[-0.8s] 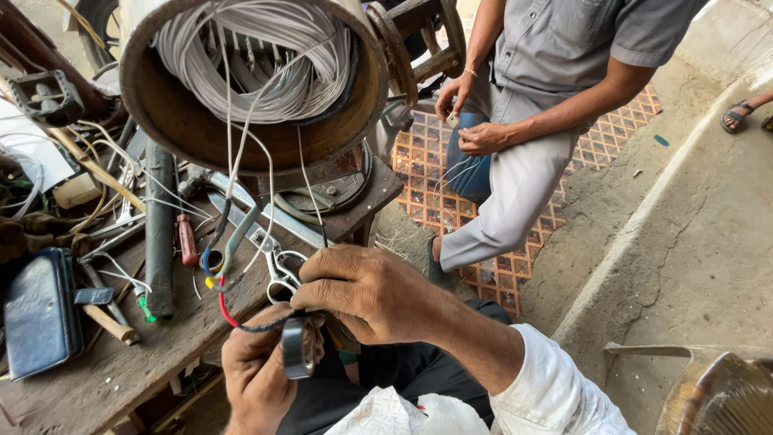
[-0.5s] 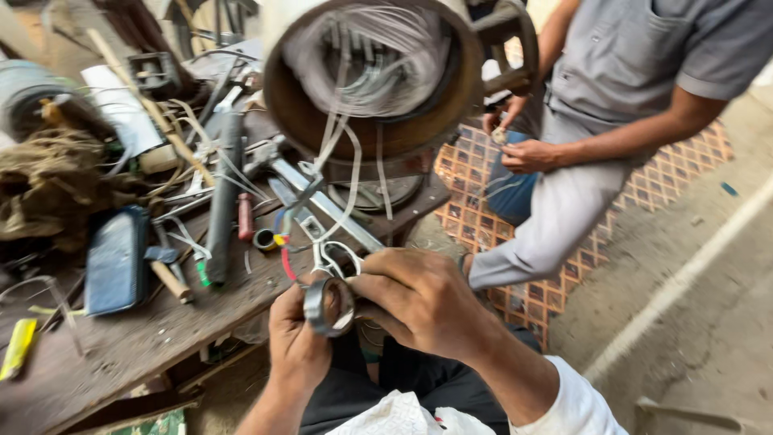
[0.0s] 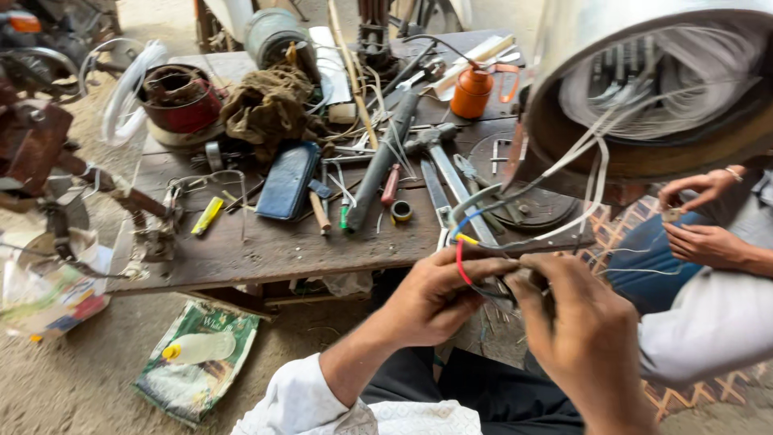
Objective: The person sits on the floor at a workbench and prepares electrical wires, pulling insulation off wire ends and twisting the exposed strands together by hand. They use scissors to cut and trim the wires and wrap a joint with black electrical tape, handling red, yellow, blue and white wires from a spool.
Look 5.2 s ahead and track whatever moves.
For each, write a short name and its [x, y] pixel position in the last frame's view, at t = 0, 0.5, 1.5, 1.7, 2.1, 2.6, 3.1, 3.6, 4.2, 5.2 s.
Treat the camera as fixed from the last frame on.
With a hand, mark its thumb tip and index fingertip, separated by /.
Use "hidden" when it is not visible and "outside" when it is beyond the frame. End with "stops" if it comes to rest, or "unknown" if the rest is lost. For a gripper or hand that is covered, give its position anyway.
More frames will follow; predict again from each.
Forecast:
black electrical tape roll: [506, 294] [505, 325] [506, 284] [501, 304] [491, 319] [464, 321] [496, 277] [484, 332] [472, 325] [478, 360]
cable with red, yellow, blue and white wires: [460, 239] [466, 238] [469, 227] [467, 232] [457, 234] [444, 240] [434, 254] [448, 260] [458, 256] [464, 278]
left hand: [483, 302]/[510, 262] [502, 319]/[508, 295] [499, 290]/[501, 255] [490, 297]/[508, 261] [485, 311]/[492, 290] [463, 308]/[468, 318] [469, 316]/[487, 270] [477, 315]/[491, 295] [470, 311]/[476, 306] [469, 343]/[478, 333]
right hand: [515, 284]/[526, 276] [522, 303]/[518, 280] [517, 275]/[531, 276] [513, 285]/[520, 276] [514, 300]/[510, 287] [489, 322]/[500, 295] [482, 299]/[518, 309] [508, 320]/[508, 300] [486, 332]/[505, 307] [503, 327]/[497, 311]

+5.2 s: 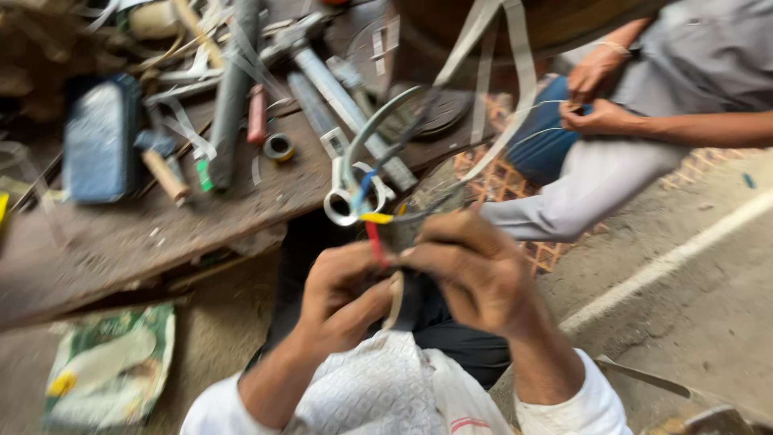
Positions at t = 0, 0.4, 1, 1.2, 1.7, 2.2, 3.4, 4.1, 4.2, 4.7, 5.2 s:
black electrical tape roll: [403, 301] [391, 245] [438, 271] [425, 276] [443, 236] [431, 233] [456, 212] [428, 289] [423, 279] [447, 222] [413, 275]
cable with red, yellow, blue and white wires: [368, 217] [355, 195] [400, 213] [399, 200] [406, 186] [406, 211] [400, 212] [407, 214] [407, 213] [396, 217] [393, 210]
left hand: [391, 286]/[398, 272] [375, 243]/[380, 213] [417, 263]/[430, 235] [422, 268]/[431, 238] [430, 233]/[434, 231] [427, 263]/[426, 240] [433, 254]/[449, 180] [418, 278]/[421, 268] [424, 269]/[427, 278] [410, 268]/[459, 188] [407, 267]/[422, 235]
right hand: [421, 261]/[410, 249] [404, 267]/[426, 245] [449, 254]/[453, 235] [457, 251]/[451, 233] [450, 251]/[462, 227] [450, 229]/[459, 225] [445, 226]/[459, 226] [445, 270]/[445, 250] [441, 276]/[445, 252] [442, 233]/[459, 245] [434, 261]/[436, 242]

